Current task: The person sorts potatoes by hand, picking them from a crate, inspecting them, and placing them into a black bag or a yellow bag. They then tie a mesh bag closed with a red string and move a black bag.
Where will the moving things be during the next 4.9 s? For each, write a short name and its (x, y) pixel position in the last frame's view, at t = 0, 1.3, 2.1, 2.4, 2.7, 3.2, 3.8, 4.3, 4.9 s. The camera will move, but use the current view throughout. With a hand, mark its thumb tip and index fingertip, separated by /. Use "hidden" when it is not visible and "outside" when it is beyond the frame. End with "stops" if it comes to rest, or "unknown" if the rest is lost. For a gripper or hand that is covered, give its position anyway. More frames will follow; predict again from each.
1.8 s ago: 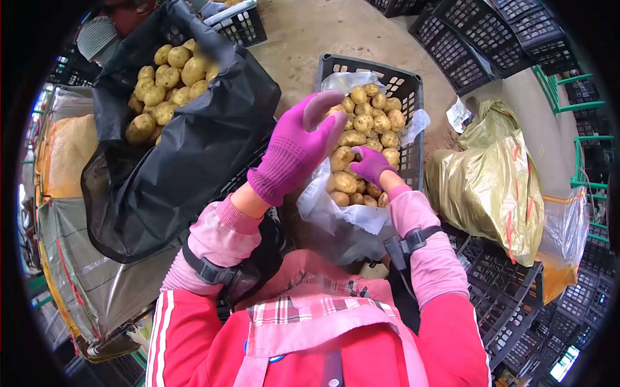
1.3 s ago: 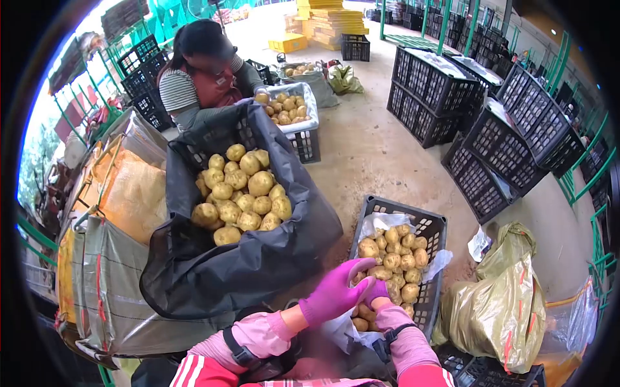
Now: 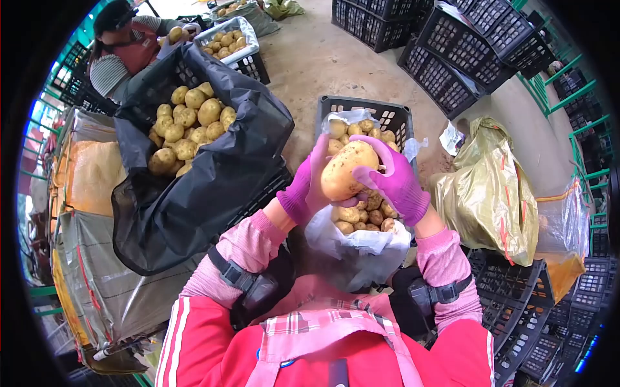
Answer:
oval yellow potato: hidden hidden (361, 162) (372, 174) (373, 170) (367, 167) (262, 107) hidden hidden
left hand: (324, 134)/(368, 161) (310, 134)/(302, 112) (348, 174)/(335, 139) (370, 172)/(359, 148) (352, 143)/(363, 150) (352, 149)/(364, 162) (230, 106)/(249, 94) (328, 153)/(326, 127) (348, 162)/(341, 143)
right hand: (354, 172)/(354, 141) (355, 187)/(356, 179) (371, 161)/(355, 147) (399, 164)/(372, 160) (392, 164)/(375, 154) (389, 165)/(385, 143) (398, 150)/(390, 140) (342, 209)/(345, 200) (366, 158)/(359, 149)

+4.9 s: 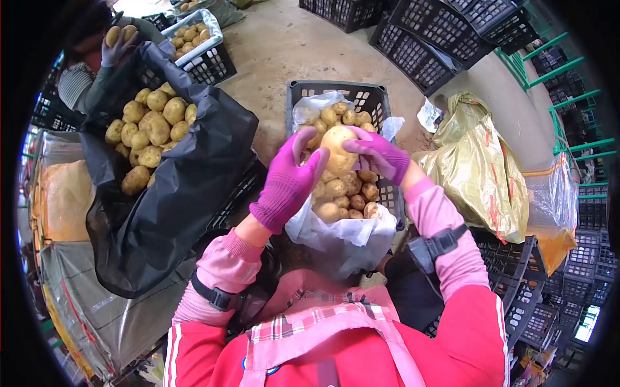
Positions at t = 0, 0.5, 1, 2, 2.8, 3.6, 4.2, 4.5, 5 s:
speckled yellow potato: (339, 149) (360, 152) (349, 154) hidden hidden hidden hidden hidden hidden
pale yellow potato: hidden hidden hidden hidden (350, 151) (149, 160) stops
dirt-patched potato: hidden hidden hidden hidden hidden hidden (341, 153) (351, 167) (349, 168)
left hand: (324, 152)/(315, 132) (360, 173)/(341, 124) (354, 157)/(338, 122) (319, 137)/(313, 112) (331, 134)/(338, 122) (259, 109)/(274, 97) (317, 151)/(301, 121) (360, 186)/(343, 134) (356, 171)/(348, 138)
right hand: (343, 146)/(335, 136) (378, 164)/(371, 128) (372, 159)/(370, 128) (316, 210)/(326, 195) (371, 157)/(364, 121) (347, 166)/(352, 152) (338, 151)/(337, 143) (357, 168)/(353, 139) (362, 162)/(354, 142)

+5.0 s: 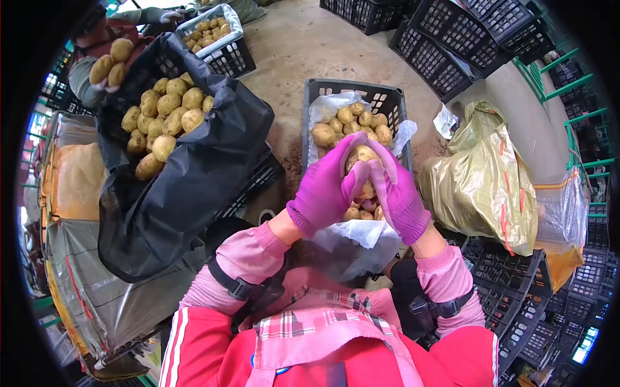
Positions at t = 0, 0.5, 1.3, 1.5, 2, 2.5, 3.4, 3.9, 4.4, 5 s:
dirt-patched potato: (361, 164) (364, 176) (340, 159) (336, 146) (358, 160) (354, 164) (350, 162) (354, 149) (364, 164) (371, 151)
left hand: (367, 167)/(362, 136) (372, 199)/(363, 137) (320, 131)/(360, 147) (315, 123)/(355, 133) (359, 141)/(366, 129) (354, 163)/(353, 160) (346, 146)/(348, 151) (366, 149)/(361, 130) (344, 131)/(361, 125) (363, 161)/(365, 123)
right hand: (374, 159)/(368, 140) (367, 153)/(366, 144) (389, 175)/(370, 181) (370, 227)/(357, 209) (378, 168)/(372, 147) (359, 168)/(372, 137) (357, 165)/(355, 137) (397, 140)/(379, 128) (393, 159)/(377, 135) (389, 162)/(388, 120)

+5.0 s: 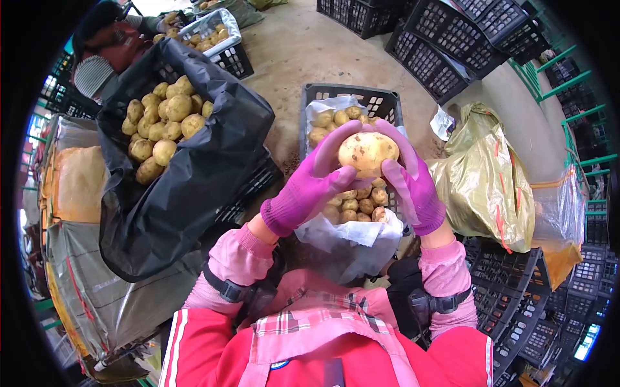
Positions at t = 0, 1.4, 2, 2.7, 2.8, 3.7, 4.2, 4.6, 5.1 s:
dirt-patched potato: (367, 154) (146, 139) stops
large speckled potato: hidden hidden (345, 159) (345, 162) (348, 162) (302, 149) (229, 161) (196, 168) (171, 174)
left hand: (357, 164)/(359, 127) (332, 166)/(325, 139) (340, 175)/(322, 137) (319, 133)/(328, 132) (322, 138)/(338, 139) (274, 134)/(291, 121) (165, 162)/(156, 165) (338, 177)/(341, 154) (349, 192)/(351, 170)
right hand: (382, 164)/(381, 123) (326, 169)/(333, 155) (366, 163)/(357, 142) (338, 186)/(362, 138) (341, 191)/(363, 133) (357, 166)/(360, 127) (398, 158)/(396, 134) (351, 154)/(359, 144) (348, 152)/(343, 154)

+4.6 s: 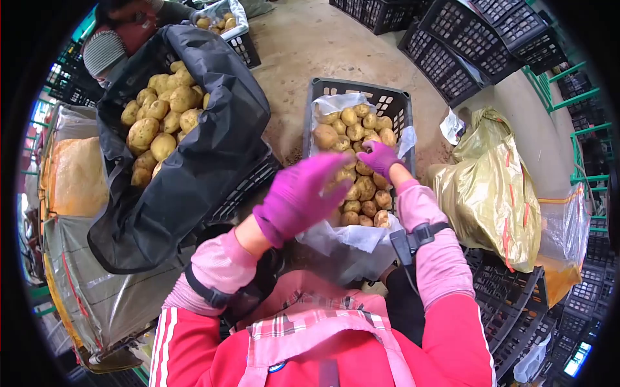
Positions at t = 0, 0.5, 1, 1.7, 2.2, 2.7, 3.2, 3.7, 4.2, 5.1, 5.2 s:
large speckled potato: (190, 166) (166, 170) (166, 170) (166, 170) (166, 170) hidden hidden hidden hidden hidden hidden
large tan potato: (325, 136) (325, 136) (325, 136) (326, 131) (289, 171) (147, 148) hidden hidden hidden hidden hidden
round tan potato: hidden (347, 160) (330, 157) (335, 162) (335, 210) (360, 226) (349, 238) (269, 242) hidden hidden hidden
left hand: (341, 186)/(345, 161) (352, 199)/(355, 176) (345, 184)/(347, 159) (315, 165)/(305, 131) (254, 144)/(302, 146) (123, 148)/(138, 117) (200, 113)/(206, 107) (245, 239)/(285, 199) (190, 102)/(185, 88) (335, 210)/(337, 177) (333, 200)/(327, 159)
right hand: (356, 155)/(366, 145) (354, 152)/(348, 154) (326, 147)/(330, 139) (337, 140)/(325, 138) (332, 179)/(329, 134) (389, 212)/(359, 190) (373, 257)/(366, 191) (297, 253)/(294, 206) (421, 209)/(420, 176) (352, 156)/(355, 146) (359, 151)/(354, 136)

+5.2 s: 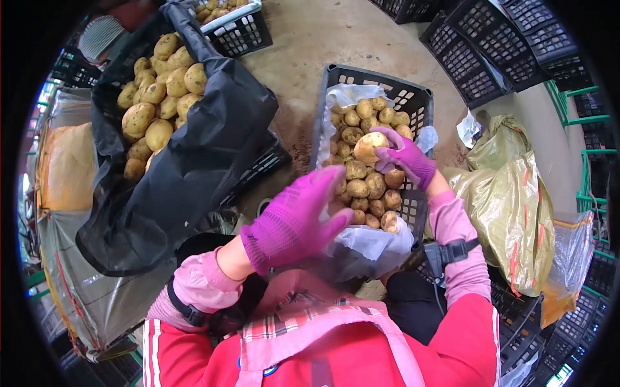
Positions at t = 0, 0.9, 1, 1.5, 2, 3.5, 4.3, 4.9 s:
round yellow potato: (371, 148) (354, 204) (340, 184) hidden hidden hidden hidden hidden
yellow potato: hidden hidden hidden hidden (358, 174) (153, 127) hidden hidden
left hand: (345, 214)/(342, 166) (353, 249)/(347, 165) (320, 224)/(315, 141) (227, 155)/(260, 127) (301, 146)/(314, 135) (132, 134)/(138, 102) (328, 192)/(333, 157) (343, 228)/(315, 144)
right hand: (376, 154)/(371, 134) (393, 185)/(372, 157) (395, 172)/(371, 145) (360, 156)/(366, 144) (360, 172)/(358, 163) (381, 189)/(391, 146) (386, 172)/(401, 161) (356, 256)/(373, 151)

